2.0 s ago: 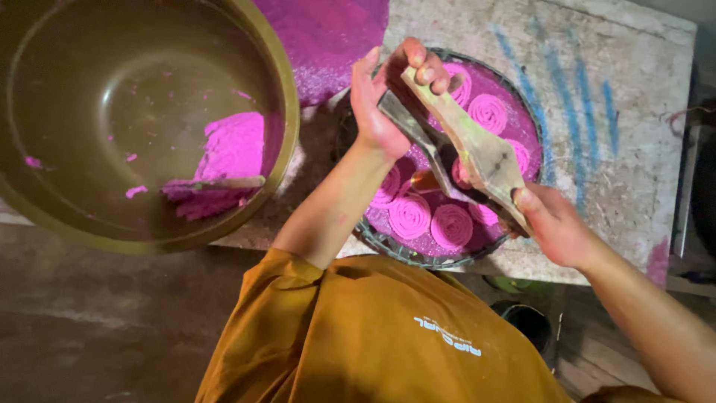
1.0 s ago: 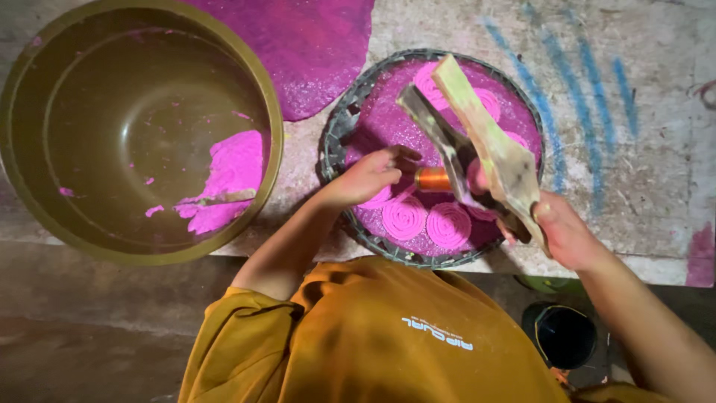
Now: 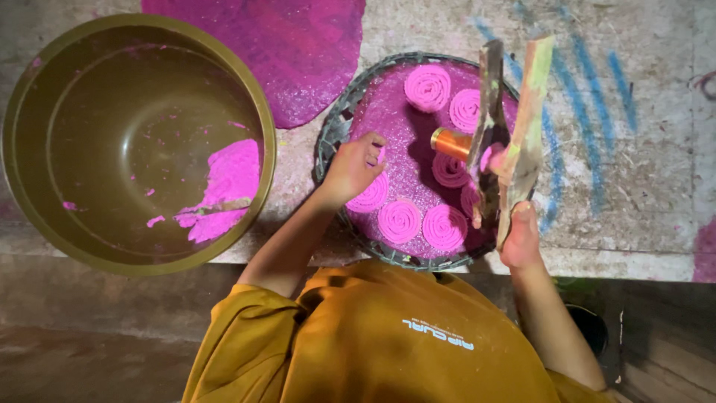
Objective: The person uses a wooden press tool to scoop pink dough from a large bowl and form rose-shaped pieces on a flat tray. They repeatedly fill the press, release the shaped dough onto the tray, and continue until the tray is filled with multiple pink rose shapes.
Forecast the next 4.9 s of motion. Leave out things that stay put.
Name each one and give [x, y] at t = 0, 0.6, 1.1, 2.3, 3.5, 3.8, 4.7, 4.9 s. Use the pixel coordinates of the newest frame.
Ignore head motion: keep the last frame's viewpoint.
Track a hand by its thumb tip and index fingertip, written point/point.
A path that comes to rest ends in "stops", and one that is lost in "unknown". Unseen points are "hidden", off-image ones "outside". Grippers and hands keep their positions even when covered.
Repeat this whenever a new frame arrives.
pale wooden press handle with plunger: [521, 154] [565, 150] [449, 147] [424, 126] [432, 115] [447, 141] [499, 117] [516, 115]
dark press handle with copper barrel: [486, 150] [518, 150] [417, 166] [405, 143] [413, 132] [427, 160] [474, 128] [489, 126]
left hand: [383, 166]/[382, 145] [240, 141]/[243, 136] [331, 64]/[387, 56] [319, 49]/[349, 64] [332, 32]/[359, 48] [350, 65]/[373, 78] [431, 147]/[433, 119] [408, 135]/[416, 113]
right hand: [528, 205]/[486, 182] [557, 212]/[514, 182] [500, 168]/[479, 186] [462, 152]/[458, 154] [467, 139]/[463, 140] [488, 163]/[480, 180] [525, 153]/[515, 170] [535, 156]/[515, 170]

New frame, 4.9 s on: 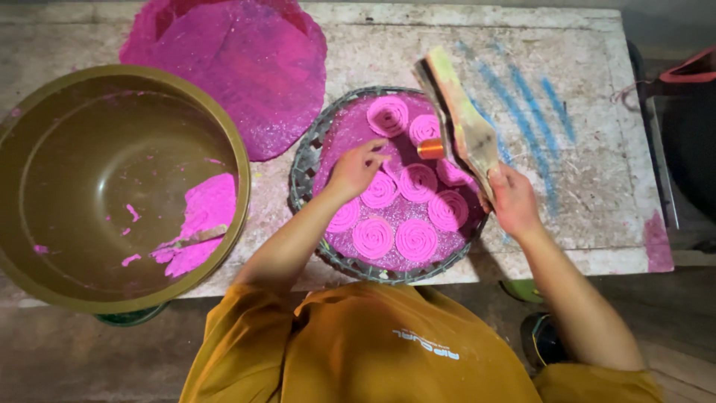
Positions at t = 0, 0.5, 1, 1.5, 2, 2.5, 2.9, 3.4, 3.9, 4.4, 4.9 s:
pale wooden press handle with plunger: [472, 134] [516, 166] [524, 172] [346, 388] [92, 372] outside outside outside outside outside outside
dark press handle with copper barrel: [450, 146] [492, 169] [498, 177] [284, 382] outside outside outside outside outside [11, 307] outside
small wooden spatula: [196, 237] [196, 237] [196, 237] [196, 237] [196, 237] [196, 237] [196, 202] [213, 234] [187, 244] [167, 216] [164, 214]
left hand: [379, 160]/[385, 140] [364, 175]/[374, 164] [366, 181]/[382, 156] [320, 363]/[347, 351] outside [29, 322]/[31, 306] outside outside [3, 289]/outside [45, 285]/[24, 283] outside
right hand: [493, 169]/[479, 183] [527, 216]/[491, 215] [532, 224]/[500, 213] [387, 381]/[366, 321] [158, 302]/[155, 298] [91, 261]/[76, 227] [112, 233]/[134, 227] [137, 262]/[134, 260] [131, 269]/[115, 256] [127, 265]/[109, 234] [139, 239]/[126, 223]

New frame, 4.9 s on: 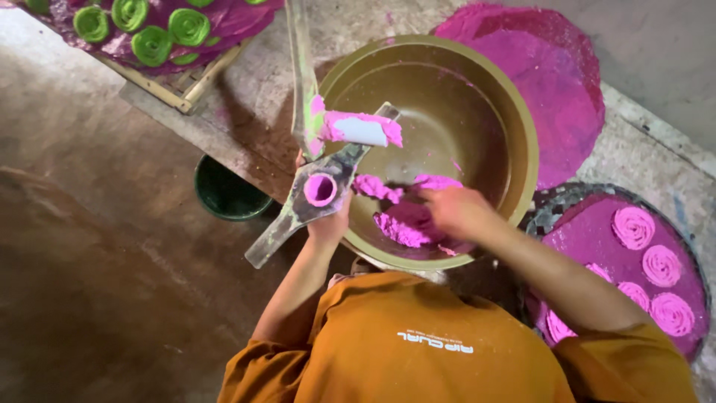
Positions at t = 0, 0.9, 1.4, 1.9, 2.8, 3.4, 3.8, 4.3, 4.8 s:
pale wooden press handle with plunger: [310, 121] [394, 139] [388, 123] [407, 115] [376, 57] outside outside [699, 386] outside
dark press handle with copper barrel: [320, 189] [369, 190] [358, 185] [379, 169] [362, 115] [504, 276] [604, 385] [636, 340] outside
small wooden spatula: [403, 194] [436, 200] [442, 181] [434, 186] [422, 201] [401, 217] stops
round dark woven tray: [615, 274] [615, 274] [615, 274] [615, 274] [615, 274] [615, 274] [615, 274] [615, 274] [556, 298]
purple sheet with pink dough roses: [622, 276] [622, 276] [622, 276] [622, 276] [622, 276] [622, 276] [622, 276] [622, 276] [567, 300]
left hand: [350, 180]/[328, 159] [393, 197]/[396, 167] [394, 173]/[378, 124] [394, 173]/[375, 116] [376, 124]/[361, 90] [508, 316]/[529, 282] [624, 396]/[636, 376] [613, 307]/[630, 278] [499, 276]/[499, 249]
right hand: [440, 221]/[426, 198] [523, 243]/[489, 209] [542, 244]/[512, 198] [489, 240]/[476, 201] [464, 245]/[452, 221] outside outside outside/[646, 396] outside/[713, 397]

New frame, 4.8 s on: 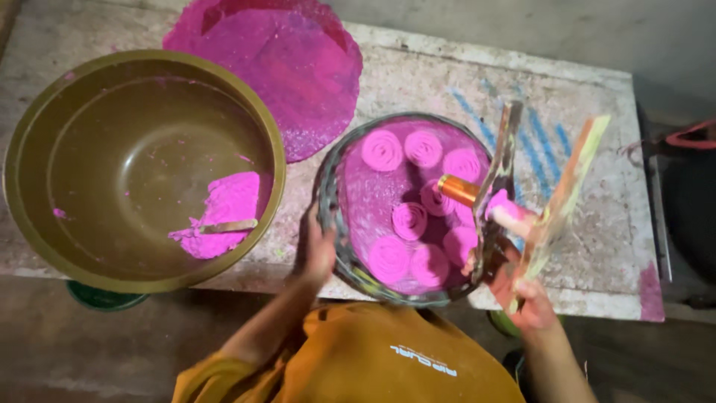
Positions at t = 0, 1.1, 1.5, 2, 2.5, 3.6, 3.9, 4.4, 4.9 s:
pale wooden press handle with plunger: [553, 226] [421, 174] [416, 169] [451, 171] [462, 163] [403, 174] [408, 167] [408, 161] [416, 164]
dark press handle with copper barrel: [490, 204] [391, 192] [385, 184] [411, 187] [423, 173] [378, 189] [383, 184] [382, 180] [388, 181]
round dark woven tray: [409, 209] [400, 191] stops
purple sheet with pink dough roses: [418, 206] [404, 186] stops
left hand: [333, 226]/[321, 202] [327, 122]/[345, 113] [318, 109]/[339, 108] [335, 116]/[368, 104] [365, 220]/[370, 197] [309, 123]/[332, 118] [315, 120]/[335, 114] [311, 109]/[331, 108] [315, 108]/[336, 107]
right hand: [518, 289]/[499, 232] [462, 205]/[443, 229] [455, 194]/[452, 218] [495, 196]/[481, 229] [485, 193]/[459, 201] [441, 197]/[438, 221] [444, 187]/[442, 216] [446, 185]/[443, 204] [451, 186]/[446, 205]

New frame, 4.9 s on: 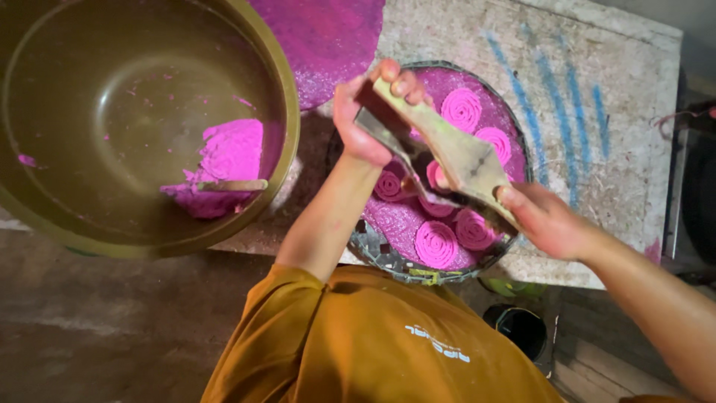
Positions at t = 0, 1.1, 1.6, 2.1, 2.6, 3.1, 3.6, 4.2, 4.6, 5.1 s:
pale wooden press handle with plunger: [468, 162] [489, 139] [547, 132] [588, 203] [594, 217] [464, 213] [518, 182] [529, 222] [532, 245] [532, 245]
dark press handle with copper barrel: [430, 177] [449, 148] [501, 131] [536, 179] [544, 192] [430, 225] [475, 185] [552, 225] [557, 237] [557, 237]
purple sheet with pink dough roses: [439, 169] [439, 169] [439, 169] [439, 169] [439, 169] [439, 169] [439, 169] [439, 169] [435, 186] [438, 181]
left hand: [355, 77]/[385, 80] [409, 127]/[423, 122] [415, 139]/[420, 127] [375, 184]/[386, 171] [361, 205]/[375, 194] [367, 132]/[413, 146] [364, 141]/[387, 131] [342, 172]/[336, 163] [351, 176]/[346, 173] [365, 173]/[362, 169]
right hand: [501, 191]/[484, 203] [529, 183]/[498, 183] [570, 193]/[530, 175] [591, 261]/[540, 209] [587, 270]/[534, 235] [498, 237]/[470, 258] [549, 240]/[524, 256] [527, 255]/[571, 264] [524, 202]/[533, 194] [532, 176]/[541, 175]

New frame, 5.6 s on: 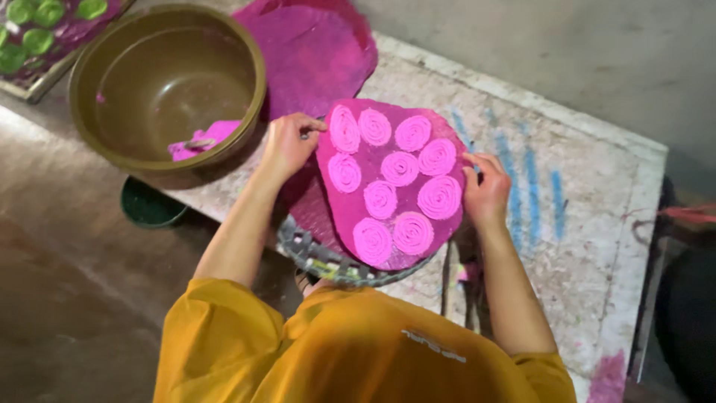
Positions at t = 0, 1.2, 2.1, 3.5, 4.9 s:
pale wooden press handle with plunger: [450, 274] [440, 250] [339, 163] [333, 150] [342, 160]
dark press handle with copper barrel: [474, 274] [470, 256] [321, 179] [321, 170] [330, 178]
round dark woven tray: [358, 204] [350, 179] [293, 139] stops
purple sheet with pink dough roses: [392, 182] [550, 166] stops
left hand: [314, 135]/[321, 127] [304, 156]/[294, 134] [234, 89]/[246, 95] [222, 83]/[241, 91] [234, 85]/[250, 96]
right hand: [465, 168]/[465, 155] [433, 281]/[487, 262] [353, 172]/[365, 206] [333, 150]/[352, 181] [349, 160]/[359, 192]

